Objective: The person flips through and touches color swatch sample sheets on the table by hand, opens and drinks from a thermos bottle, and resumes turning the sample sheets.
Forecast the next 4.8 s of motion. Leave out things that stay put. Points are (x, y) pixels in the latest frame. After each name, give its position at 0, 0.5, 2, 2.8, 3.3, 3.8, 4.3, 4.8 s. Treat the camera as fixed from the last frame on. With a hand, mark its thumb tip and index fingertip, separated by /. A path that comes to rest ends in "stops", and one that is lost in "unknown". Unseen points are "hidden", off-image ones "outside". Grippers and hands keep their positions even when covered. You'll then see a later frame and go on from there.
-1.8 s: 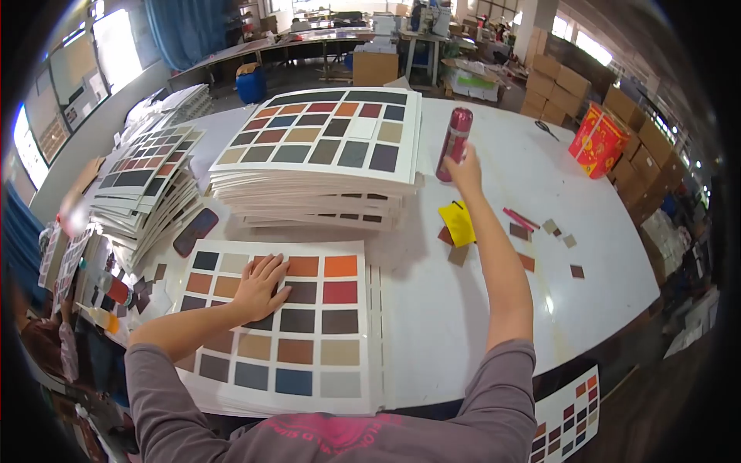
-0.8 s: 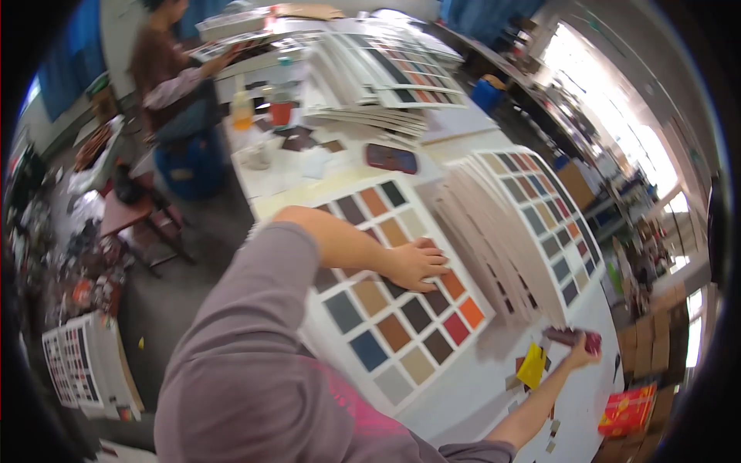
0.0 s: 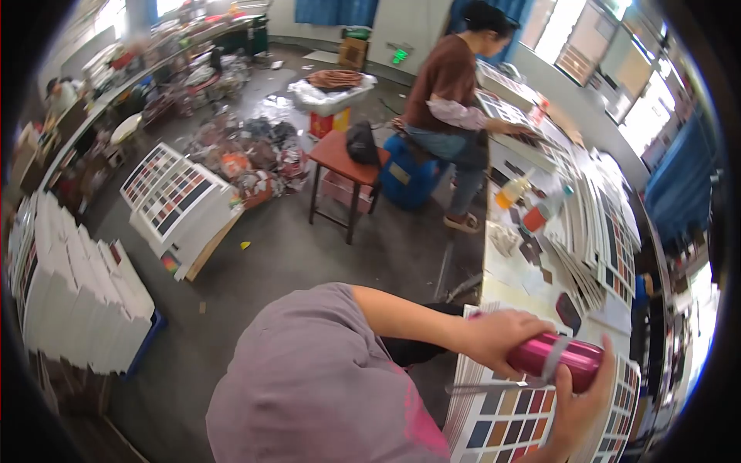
pink thermos bottle: (527, 351) (411, 287) (413, 223) (471, 240) (510, 255) (522, 265) (527, 268) (531, 272)
pink thermos lid: (579, 363) (458, 289) (470, 264) (473, 270) hidden hidden hidden hidden
left hand: (513, 375)/(551, 331) (411, 309)/(436, 269) (405, 273)/(424, 192) (453, 266)/(477, 231) (492, 260)/(520, 253) (501, 268)/(528, 269) unknown
right hand: (561, 371)/(603, 339) (462, 310)/(479, 270) (457, 283)/(477, 255) (454, 287)/(471, 260) (452, 296)/(469, 266) (457, 295)/(475, 264) (458, 292)/(476, 261) unknown

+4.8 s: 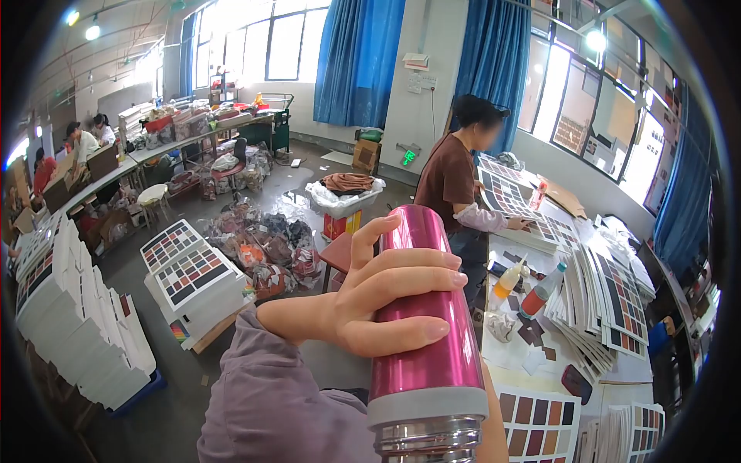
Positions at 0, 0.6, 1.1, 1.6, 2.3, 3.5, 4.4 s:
pink thermos bottle: (424, 324) (421, 322) (419, 321) (415, 317) (410, 336) (421, 364) (480, 417)
pink thermos lid: hidden hidden hidden hidden (469, 345) (461, 321) outside

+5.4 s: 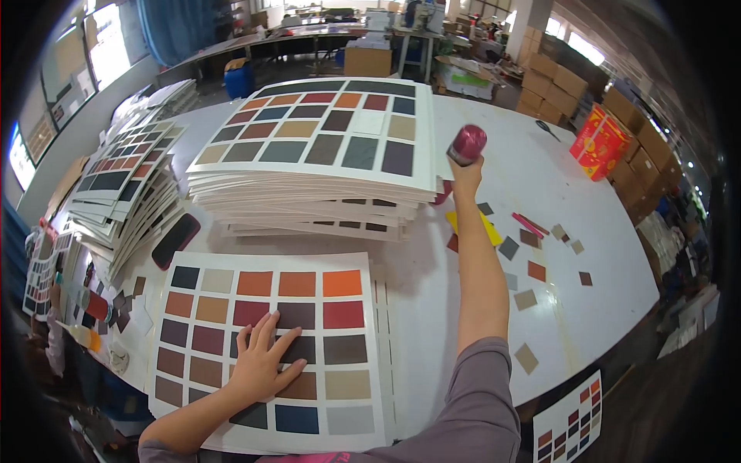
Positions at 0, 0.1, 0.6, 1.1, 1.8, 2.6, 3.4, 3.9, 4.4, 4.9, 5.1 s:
pink thermos lid: (469, 141) (457, 131) stops
color swatch sheet: (269, 345) (269, 345) (269, 345) (269, 345) (238, 334) (307, 340) (305, 344) (304, 343) (302, 343) (351, 346) (350, 351)
left hand: (301, 366)/(296, 334) (301, 365)/(296, 333) (300, 367)/(293, 334) (295, 392)/(290, 359) (254, 449)/(243, 426) (258, 451)/(245, 420) (254, 450)/(239, 423) (251, 447)/(238, 425) (249, 447)/(236, 428) (264, 455)/(251, 435) (269, 455)/(260, 435)
right hand: (446, 152)/(473, 150) (439, 149)/(465, 145) (439, 201)/(471, 197) (351, 445)/(374, 413) (297, 430)/(307, 404) (350, 436)/(365, 418) (344, 442)/(360, 418) (349, 435)/(361, 414) (341, 434)/(353, 414) (386, 440)/(400, 419) (361, 436)/(373, 415)

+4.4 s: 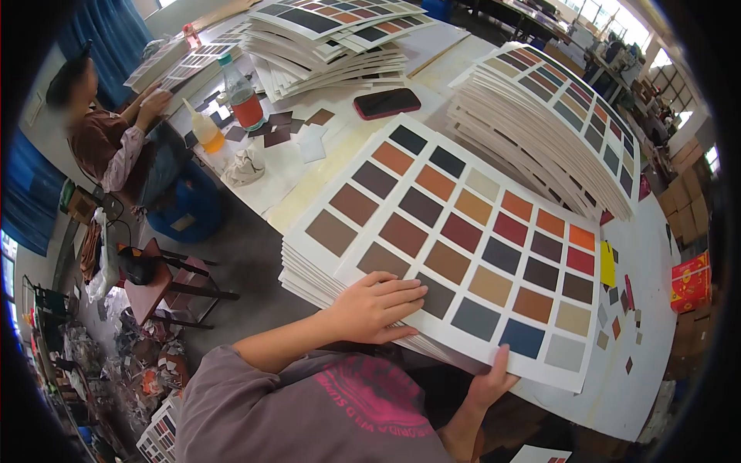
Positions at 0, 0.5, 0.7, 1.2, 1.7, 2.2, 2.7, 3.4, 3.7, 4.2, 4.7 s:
color swatch sheet: (500, 257) (543, 281) (533, 285) (535, 281) (544, 289) (552, 304) (554, 304) (576, 334) (572, 332) (570, 331) (571, 338)
color swatch sheet: (373, 182) (373, 182) (373, 182) (373, 182) (373, 182) (373, 182) (373, 182) (373, 182) (373, 182) (373, 182) (467, 238)
left hand: (414, 328)/(420, 302) (420, 343)/(434, 316) (425, 345)/(443, 319) (434, 342)/(453, 323) (430, 353)/(448, 326) (439, 357)/(466, 330) (435, 352)/(444, 342) (435, 348)/(449, 337) (442, 355)/(462, 333) (464, 352)/(482, 311) (457, 347)/(469, 325)
right hand: (502, 349)/(513, 336) (530, 370)/(545, 357) (513, 358)/(526, 345) (509, 355)/(527, 343) (520, 365)/(537, 353) (525, 368)/(542, 359) (523, 367)/(541, 361) (541, 395)/(557, 389) (540, 393)/(557, 386) (537, 394)/(550, 384) (548, 401)/(551, 387)

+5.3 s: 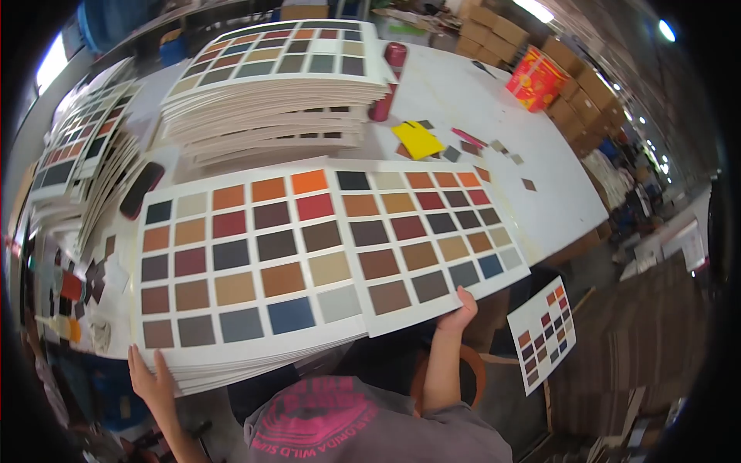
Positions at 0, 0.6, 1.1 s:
color swatch sheet: (232, 255) (230, 250) (66, 204)
left hand: (151, 356)/(131, 345) (195, 344)/(166, 324) unknown

